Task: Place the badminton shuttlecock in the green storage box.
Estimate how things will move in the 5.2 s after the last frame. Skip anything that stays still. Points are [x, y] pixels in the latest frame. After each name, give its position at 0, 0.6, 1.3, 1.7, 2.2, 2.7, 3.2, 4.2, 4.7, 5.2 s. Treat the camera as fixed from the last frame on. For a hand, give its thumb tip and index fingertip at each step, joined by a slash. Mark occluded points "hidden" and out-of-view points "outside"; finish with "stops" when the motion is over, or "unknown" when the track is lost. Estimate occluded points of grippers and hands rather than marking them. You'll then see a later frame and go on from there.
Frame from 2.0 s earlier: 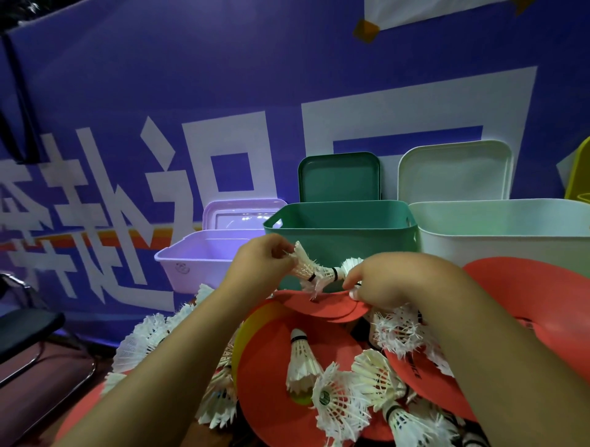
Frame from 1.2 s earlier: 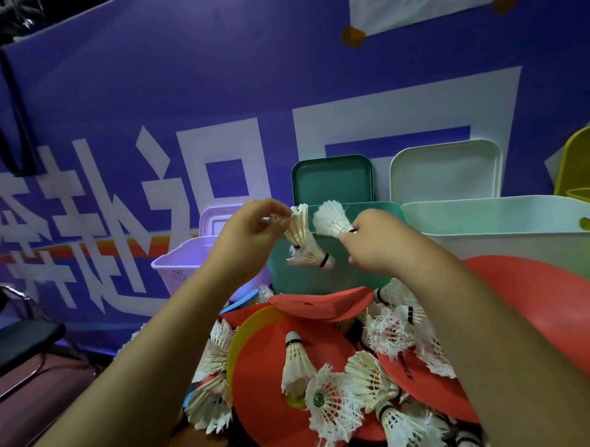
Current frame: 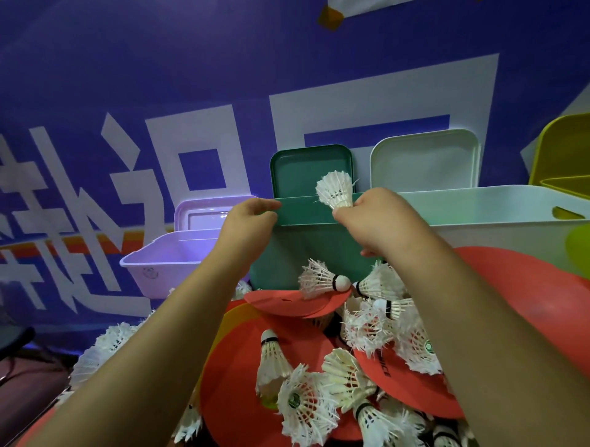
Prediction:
frayed white shuttlecock: [321, 279] [321, 279] [320, 280] [313, 277] [306, 255] [292, 196] hidden hidden hidden hidden
white feather shuttlecock: [336, 191] [332, 206] hidden hidden hidden hidden hidden hidden hidden hidden
frayed white shuttlecock: [367, 326] [367, 326] [367, 326] [368, 332] [358, 296] [342, 193] [331, 208] hidden hidden hidden
white feather shuttlecock: [68, 411] [68, 411] [68, 411] [68, 411] [68, 411] hidden hidden hidden hidden [49, 431]
left hand: [273, 218]/[283, 203] [292, 244]/[300, 239] [314, 273]/[297, 283] [306, 266]/[291, 274] [298, 245]/[286, 255] [285, 196]/[282, 200] [271, 218]/[284, 212] [42, 408]/[52, 391] [49, 441]/[45, 412] outside/[75, 425]
right hand: [346, 215]/[353, 228] [359, 177]/[384, 165] [332, 256]/[342, 265] [353, 319]/[350, 314] [365, 260]/[352, 271] [365, 179]/[354, 181] [354, 194]/[343, 179] [156, 379]/[160, 371] outside/[72, 410] outside/[105, 413]

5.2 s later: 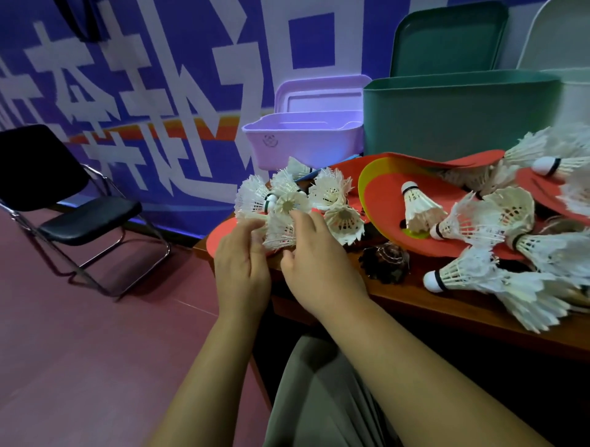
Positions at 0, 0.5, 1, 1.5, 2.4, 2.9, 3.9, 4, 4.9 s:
white feather shuttlecock: [251, 219] [252, 219] [261, 187] [433, 27] [412, 38] hidden hidden hidden hidden
frayed white shuttlecock: [279, 230] [277, 236] [304, 190] [491, 82] [502, 32] hidden hidden hidden hidden
white feather shuttlecock: [344, 223] [344, 223] [344, 223] [344, 223] [344, 223] [344, 223] [344, 223] [343, 216] [403, 119]
black shuttlecock: [384, 262] [384, 262] [384, 262] [384, 262] [384, 262] [384, 262] [384, 262] [380, 257] [474, 167]
left hand: [253, 234]/[263, 223] [250, 233]/[262, 224] [253, 196]/[254, 173] [410, 25]/[408, 3] [396, 48]/[402, 47] [395, 60]/[398, 68] [329, 208]/[328, 213] [326, 202]/[326, 209] [375, 113]/[374, 113]
right hand: [287, 249]/[290, 214] [284, 251]/[290, 223] [300, 216]/[311, 189] [482, 90]/[521, 57] [487, 52]/[530, 17] [478, 52]/[468, 66] [376, 240]/[365, 239] [381, 231]/[369, 230] [506, 149]/[503, 145]

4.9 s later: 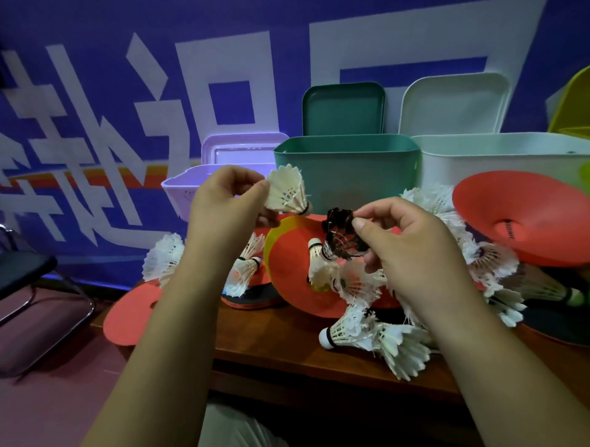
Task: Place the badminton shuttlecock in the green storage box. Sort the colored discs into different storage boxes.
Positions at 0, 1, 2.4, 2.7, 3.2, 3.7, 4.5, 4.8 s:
black shuttlecock: [343, 234] [404, 181] [337, 126] hidden hidden hidden hidden hidden
small red flat disc: [333, 216] [333, 216] [333, 216] [333, 216] [311, 215] [319, 169] [298, 148] [296, 148]
small blue flat disc: [256, 212] [256, 212] [256, 212] [256, 212] [256, 212] [256, 212] [245, 191] [237, 163]
left hand: [261, 187]/[261, 187] [345, 145]/[348, 148] [303, 103]/[300, 122] [292, 108]/[290, 126] [280, 180]/[272, 184] [272, 187]/[264, 187] [234, 160]/[238, 175] [209, 129]/[217, 133]
right hand: [362, 220]/[357, 219] [429, 174]/[423, 165] [356, 124]/[357, 113] [359, 124]/[345, 124] [314, 229]/[317, 217] [323, 139]/[317, 142] [304, 112]/[299, 116] [301, 111]/[294, 112]

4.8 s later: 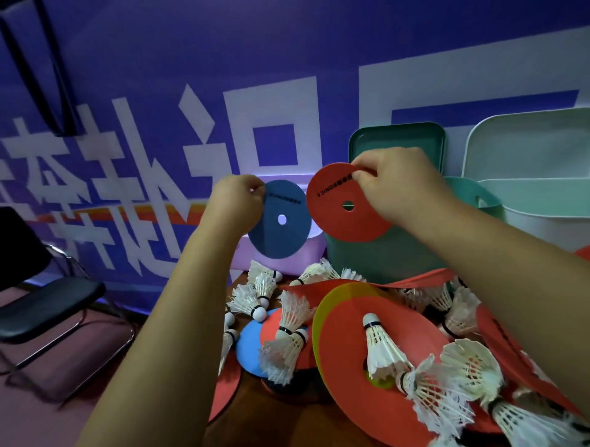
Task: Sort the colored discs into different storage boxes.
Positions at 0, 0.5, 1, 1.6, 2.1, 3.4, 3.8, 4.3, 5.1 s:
small red flat disc: [348, 204] [340, 209] [307, 187] hidden hidden hidden hidden hidden hidden
small blue flat disc: [281, 219] [281, 195] hidden hidden hidden hidden hidden hidden hidden
white plastic shuttlecock: [196, 325] [196, 325] [196, 325] [196, 325] [193, 330] [251, 244] [341, 186] hidden hidden
white shuttlecock: [213, 307] [213, 307] [213, 307] [213, 307] [213, 307] [279, 206] [415, 175] [455, 181] hidden
left hand: [254, 185]/[261, 187] [257, 189]/[262, 193] [241, 219]/[247, 229] [218, 275]/[206, 285] [196, 311]/[174, 328] [238, 233]/[236, 238] [326, 178]/[325, 184] [358, 196]/[348, 213] [361, 205]/[360, 211]
right hand: [357, 169]/[348, 168] [349, 176]/[341, 175] [326, 173]/[310, 171] [271, 240]/[264, 247] [215, 297]/[190, 281] [297, 205]/[295, 207] [436, 175]/[433, 177] [477, 180]/[471, 183] [467, 191]/[462, 203]

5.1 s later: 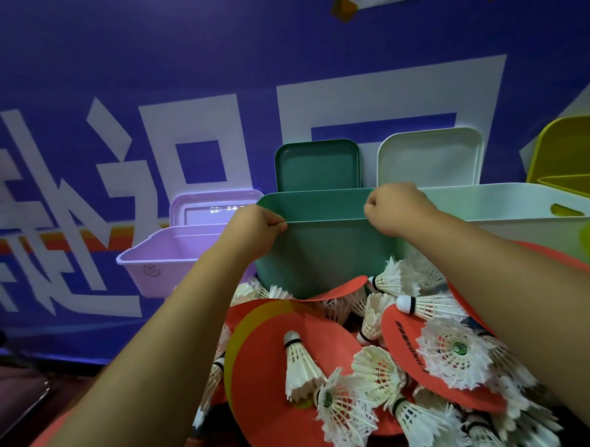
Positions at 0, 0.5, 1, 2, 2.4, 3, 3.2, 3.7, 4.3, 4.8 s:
frayed white shuttlecock: outside outside outside outside [317, 312] [302, 194] [311, 216] hidden hidden hidden
white feather shuttlecock: hidden outside outside outside [405, 359] [359, 255] [360, 244] [380, 176] hidden hidden
left hand: [281, 222]/[282, 227] [288, 242]/[276, 208] outside/[315, 442] outside [339, 363]/[296, 340] [312, 207]/[291, 208] [311, 223]/[296, 218] [288, 239]/[295, 213] [295, 254]/[285, 210] [289, 391]/[308, 373]
right hand: [375, 203]/[373, 214] [351, 228]/[344, 234] [349, 401]/[331, 366] outside [446, 370]/[446, 374] [390, 265]/[387, 258] [391, 258]/[383, 248] [408, 185]/[394, 184] [380, 239]/[378, 246] [326, 408]/[325, 382]

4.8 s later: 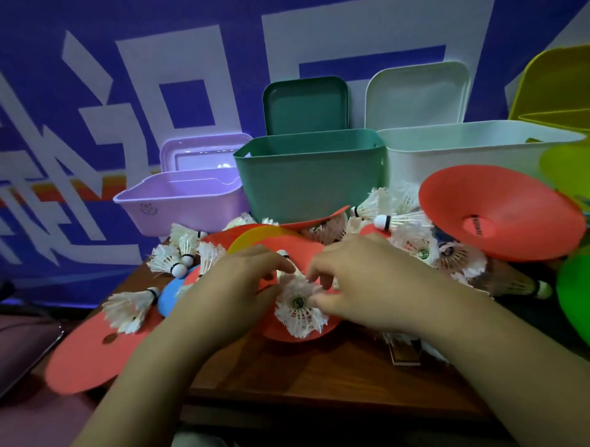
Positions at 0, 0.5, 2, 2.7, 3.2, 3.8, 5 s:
white feather shuttlecock: [286, 267] [296, 281] hidden hidden hidden hidden hidden
frayed white shuttlecock: [301, 306] [333, 243] hidden hidden hidden hidden hidden
cream feather shuttlecock: [352, 277] [352, 277] [352, 277] [352, 277] [354, 277] [339, 253] hidden
frayed white shuttlecock: [392, 317] [392, 317] [392, 317] [392, 317] [392, 317] [376, 305] [342, 125]
left hand: [277, 287]/[293, 273] [302, 285]/[285, 276] [250, 153]/[246, 167] [314, 229]/[319, 223] [368, 298]/[359, 293] [331, 268]/[329, 266] [256, 150]/[258, 157]
right hand: [307, 293]/[307, 278] [347, 227]/[341, 224] [312, 138]/[307, 142] [365, 172]/[348, 179] [428, 297]/[417, 283] [412, 313]/[396, 303] [346, 140]/[354, 138]

